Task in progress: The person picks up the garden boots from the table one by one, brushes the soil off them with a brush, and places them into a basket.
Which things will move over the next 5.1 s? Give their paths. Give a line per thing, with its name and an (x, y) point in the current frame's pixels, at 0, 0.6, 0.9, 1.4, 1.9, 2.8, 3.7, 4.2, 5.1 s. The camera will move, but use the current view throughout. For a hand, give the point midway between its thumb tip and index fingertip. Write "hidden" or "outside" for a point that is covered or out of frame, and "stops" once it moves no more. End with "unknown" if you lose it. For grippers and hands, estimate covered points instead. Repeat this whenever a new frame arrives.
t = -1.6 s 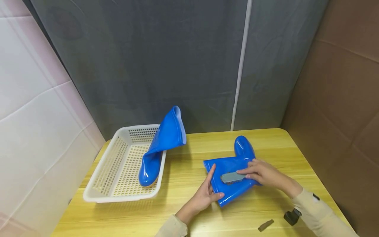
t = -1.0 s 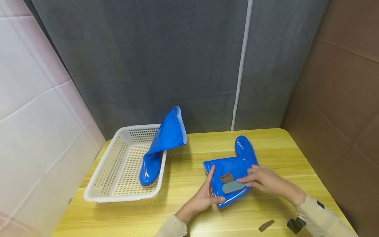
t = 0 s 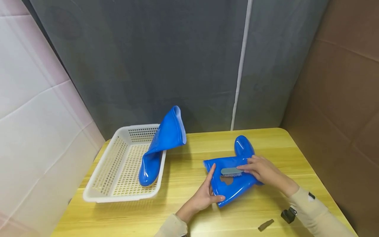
grey scrubbing brush: (233, 172) (235, 185) (235, 184) (231, 170) (233, 176) (235, 185) (234, 175) (233, 178) (234, 181)
brown piece of mud: (227, 180) (226, 182) (227, 181) (228, 180) (229, 183) hidden (229, 187) (229, 186) (231, 189)
right hand: (232, 170) (233, 181) (232, 180) (229, 167) (230, 172) (232, 180) (231, 172) (230, 174) (231, 176)

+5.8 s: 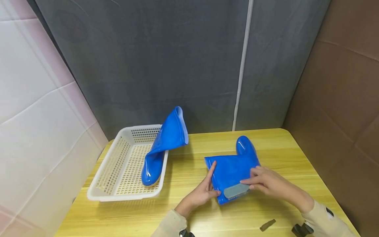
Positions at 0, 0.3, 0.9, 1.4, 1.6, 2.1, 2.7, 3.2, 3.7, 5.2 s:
blue rubber boot: (237, 170) (237, 171) (237, 171) (238, 172) (238, 172) (240, 166) (241, 160) (248, 158) (249, 161) (237, 155)
grey scrubbing brush: (238, 190) (239, 195) (242, 206) (245, 209) stops
left hand: (210, 174) (209, 175) (209, 175) (209, 175) (209, 175) (209, 163) (213, 145) (228, 143) (233, 136) (233, 124)
right hand: (235, 184) (236, 188) (240, 199) (243, 203) stops

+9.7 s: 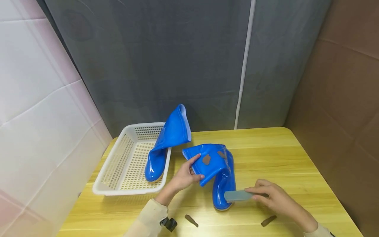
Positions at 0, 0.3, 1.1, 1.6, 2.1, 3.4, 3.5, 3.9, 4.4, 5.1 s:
blue rubber boot: (218, 170) (217, 171) (230, 166) (223, 163) (225, 168) (227, 169) stops
grey scrubbing brush: (241, 196) (241, 193) (247, 186) (243, 179) (239, 164) (240, 159) (239, 155) (233, 152) (231, 154) (233, 165)
brown piece of mud: (221, 155) (218, 158) (232, 152) (217, 157) (223, 158) (226, 161) stops
left hand: (194, 164) (194, 170) (208, 168) (190, 162) (196, 165) stops
right hand: (239, 193) (240, 191) (248, 184) (243, 178) (239, 165) (240, 159) (238, 156) (233, 152) (230, 152) (232, 163)

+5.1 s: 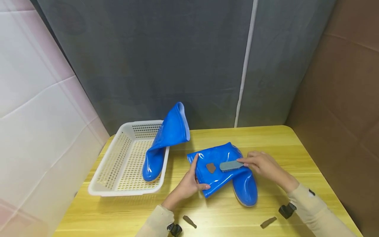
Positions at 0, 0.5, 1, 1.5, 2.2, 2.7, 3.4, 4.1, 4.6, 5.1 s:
grey scrubbing brush: (233, 165) (233, 173) (232, 154) (233, 167) (233, 168) (227, 157) (230, 173) (231, 186) (230, 161) (227, 168)
brown piece of mud: (226, 163) (226, 165) (221, 171) (221, 171) (221, 171) (221, 171) (221, 171) (221, 171) (221, 171) (220, 177)
right hand: (232, 163) (233, 168) (230, 153) (233, 166) (233, 165) (225, 156) (229, 170) (229, 182) (229, 161) (226, 165)

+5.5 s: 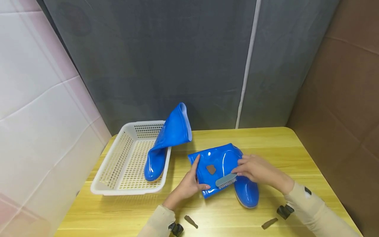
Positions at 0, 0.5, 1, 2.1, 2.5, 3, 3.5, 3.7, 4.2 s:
grey scrubbing brush: (227, 180) (232, 192) (231, 193) (217, 160) (220, 168) (220, 158) (215, 158) (215, 162) (218, 174)
brown piece of mud: (224, 181) (227, 187) hidden (221, 192) stops
right hand: (226, 173) (229, 185) (229, 186) (216, 157) (219, 164) (219, 158) (214, 155) (214, 159) (216, 168)

